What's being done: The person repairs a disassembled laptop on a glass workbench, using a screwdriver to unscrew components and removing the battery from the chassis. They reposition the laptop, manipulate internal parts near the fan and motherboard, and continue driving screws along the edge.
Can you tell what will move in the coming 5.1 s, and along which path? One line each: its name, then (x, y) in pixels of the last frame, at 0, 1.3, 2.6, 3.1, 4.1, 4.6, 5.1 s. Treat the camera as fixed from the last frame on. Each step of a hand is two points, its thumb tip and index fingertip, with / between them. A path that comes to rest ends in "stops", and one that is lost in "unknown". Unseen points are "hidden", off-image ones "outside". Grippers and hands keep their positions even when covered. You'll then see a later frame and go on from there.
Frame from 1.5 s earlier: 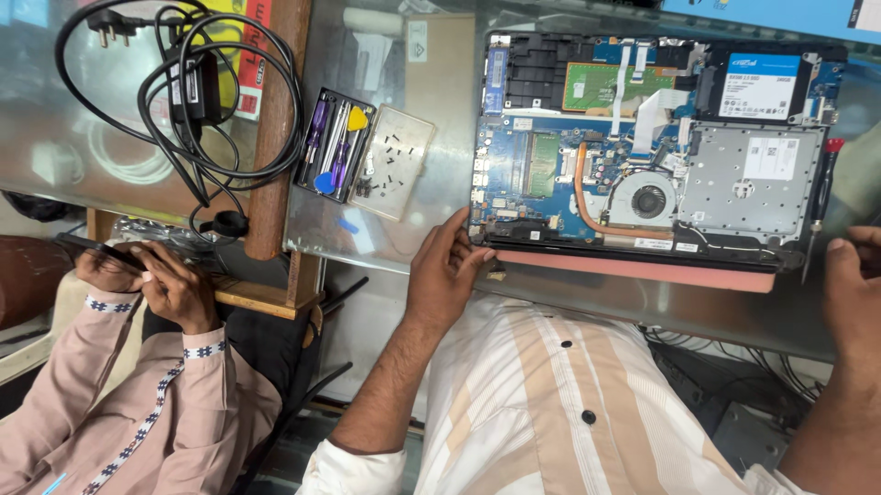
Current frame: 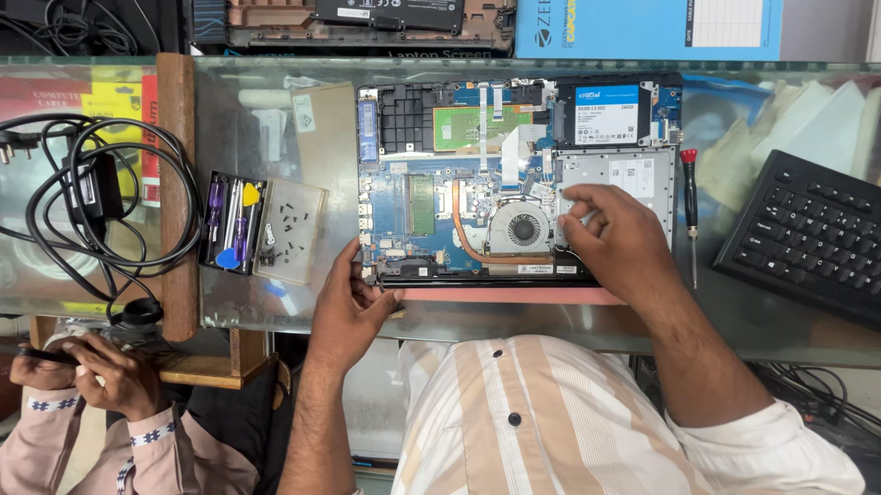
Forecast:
thin white antenna wire: hidden (585, 189) (564, 189) (558, 214) (576, 181) (564, 184) (568, 211)
small beige piece of tape: hidden hidden hidden hidden hidden (425, 253) (375, 246)
left hand: (399, 296)/(359, 238) (400, 289)/(359, 232) (405, 295)/(358, 236) (500, 247)/(498, 216) (530, 282)/(526, 272) (405, 276)/(396, 272) (352, 286)/(346, 285)
right hand: (566, 222)/(568, 191) (590, 190)/(579, 177) (571, 192)/(561, 178) (565, 216)/(560, 203) (582, 181)/(583, 171) (573, 189)/(576, 171) (562, 220)/(574, 206)

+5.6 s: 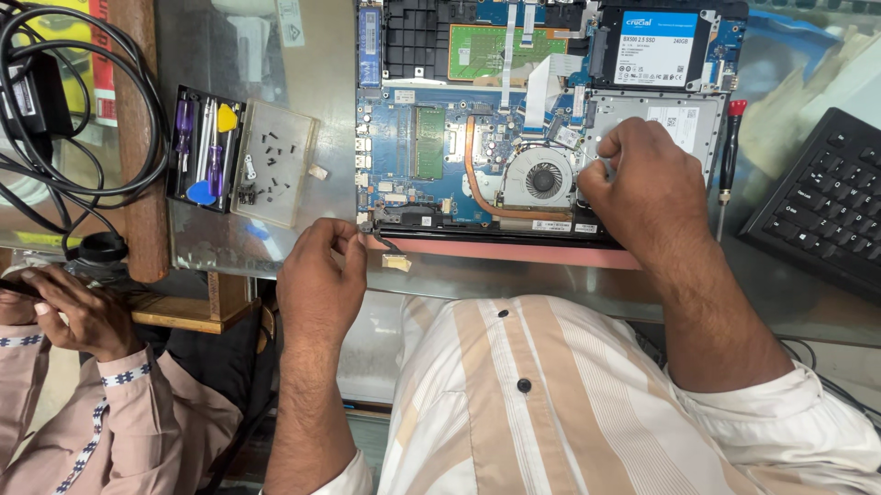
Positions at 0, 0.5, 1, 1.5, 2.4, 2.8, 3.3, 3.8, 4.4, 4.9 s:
thin white antenna wire: (586, 165) (580, 165) (574, 194) (585, 201) (603, 214) (614, 193) (616, 230) (637, 251) (623, 213) (612, 191)
right hand: (599, 166)/(615, 151) (590, 165)/(605, 159) (585, 184)/(601, 180) (599, 173)/(594, 158) (621, 192)/(625, 175) (652, 181)/(662, 171) (654, 241)/(649, 231) (654, 261)/(649, 246) (606, 219)/(600, 195) (593, 201)/(591, 186)

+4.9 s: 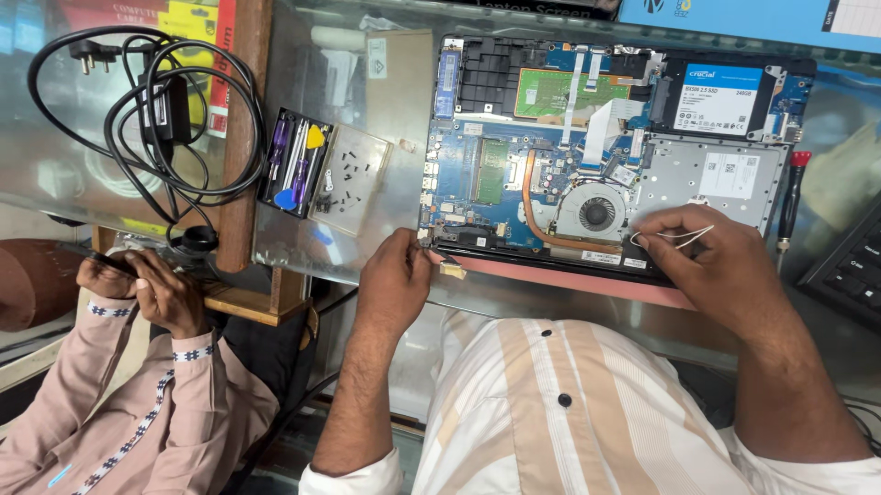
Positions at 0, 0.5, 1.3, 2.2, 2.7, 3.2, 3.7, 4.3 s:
thin white antenna wire: (668, 235) (716, 231) (827, 253) (672, 226) (659, 173) (651, 168) (637, 166) (629, 183)
left hand: (421, 253)/(415, 250) (422, 253)/(421, 252) (427, 253)/(423, 250) (411, 246)/(410, 240) (401, 232)/(399, 226) (384, 216)/(384, 212) (385, 219)/(385, 215) (385, 223)/(385, 218)
right hand: (648, 243)/(646, 228) (707, 238)/(710, 230) outside (702, 215)/(730, 166) (662, 211)/(685, 177) (646, 183)/(666, 174) (648, 173)/(659, 174) (633, 244)/(646, 227)

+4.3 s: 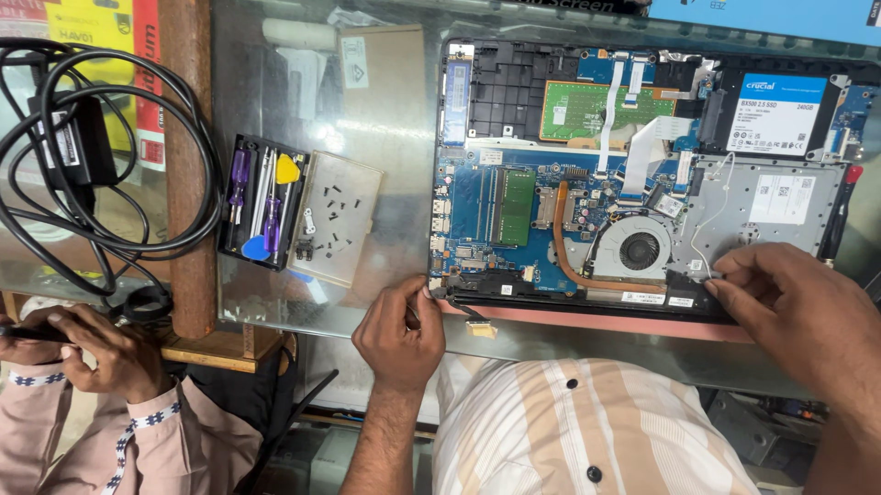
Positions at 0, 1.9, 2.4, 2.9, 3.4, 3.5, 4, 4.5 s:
open laptop with exposed motherboard: (644, 187) (644, 187) (644, 187) (644, 187) (644, 187) (644, 187) (572, 205) (579, 208)
black screwdriver with red cap: (836, 223) (836, 223) (836, 223) (836, 223) (836, 223) (836, 223) (836, 223) (810, 255)
thin white antenna wire: (705, 220) hidden hidden hidden outside outside outside (880, 401)
left hand: (421, 287)/(421, 282) (412, 308)/(401, 297) (411, 308)/(404, 299) (411, 303)/(408, 286) (420, 296)/(403, 272) (429, 311)/(408, 276) (465, 344)/(421, 282) (465, 338)/(419, 274)

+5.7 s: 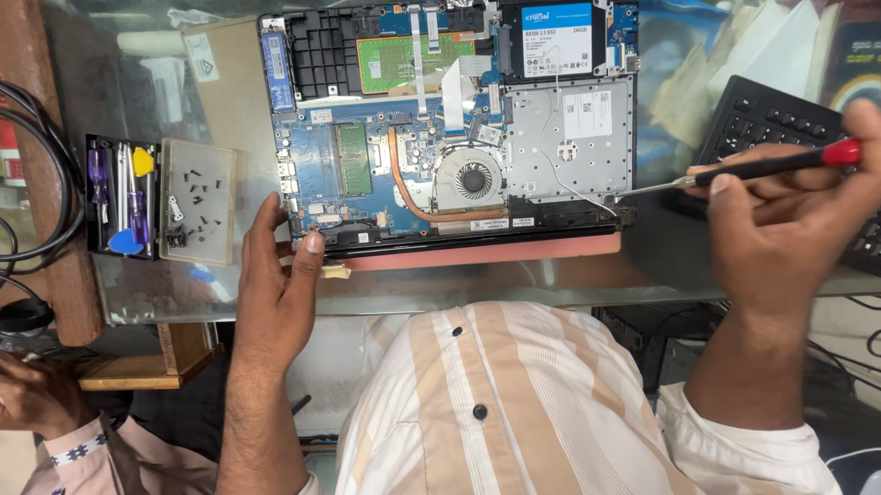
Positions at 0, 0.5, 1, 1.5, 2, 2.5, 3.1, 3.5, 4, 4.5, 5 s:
black screwdriver with red cap: (750, 170) (708, 193) (716, 192) (680, 207) (655, 202) (638, 196) (636, 194) (670, 190) (645, 193) (652, 193) (662, 190)
right hand: (732, 184)/(814, 146) (676, 202)/(757, 169) (689, 198)/(739, 169) (699, 224)/(709, 204) (703, 225)/(667, 208) (690, 216)/(659, 201) (696, 231)/(645, 201) (659, 207)/(702, 191) (671, 224)/(661, 198) (666, 221)/(654, 178) (667, 214)/(667, 168)

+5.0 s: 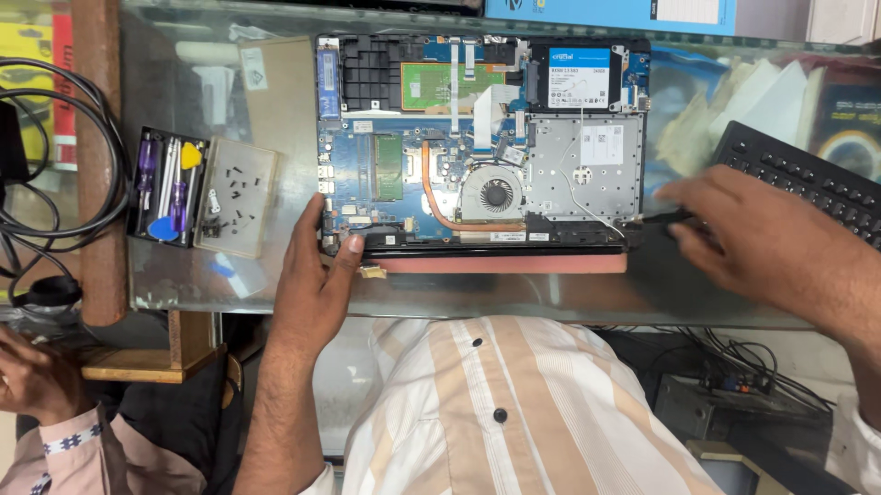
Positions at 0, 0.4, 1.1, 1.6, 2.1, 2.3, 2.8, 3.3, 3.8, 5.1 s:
black screwdriver with red cap: (663, 219) (654, 217) (662, 221) (639, 207) (490, 202) (528, 182) (521, 196) (324, 213) (311, 207) (285, 226)
tiny black screw: hidden hidden hidden (533, 214) (390, 228) hidden hidden hidden hidden hidden
left hand: (355, 239)/(314, 197) (353, 236)/(314, 193) (347, 236)/(313, 196) (413, 243)/(397, 211) (364, 244)/(368, 225) (272, 216)/(274, 200) (253, 207)/(250, 199) (338, 243)/(303, 207) (346, 245)/(311, 220) (348, 245)/(315, 218)
right hand: (672, 234)/(672, 194) (677, 229)/(666, 204) (676, 228)/(682, 199) (651, 228)/(658, 195) (513, 220)/(510, 192) (552, 195)/(555, 174) (541, 209)/(549, 189) (339, 220)/(349, 198) (319, 211)/(335, 190) (320, 230)/(287, 207)

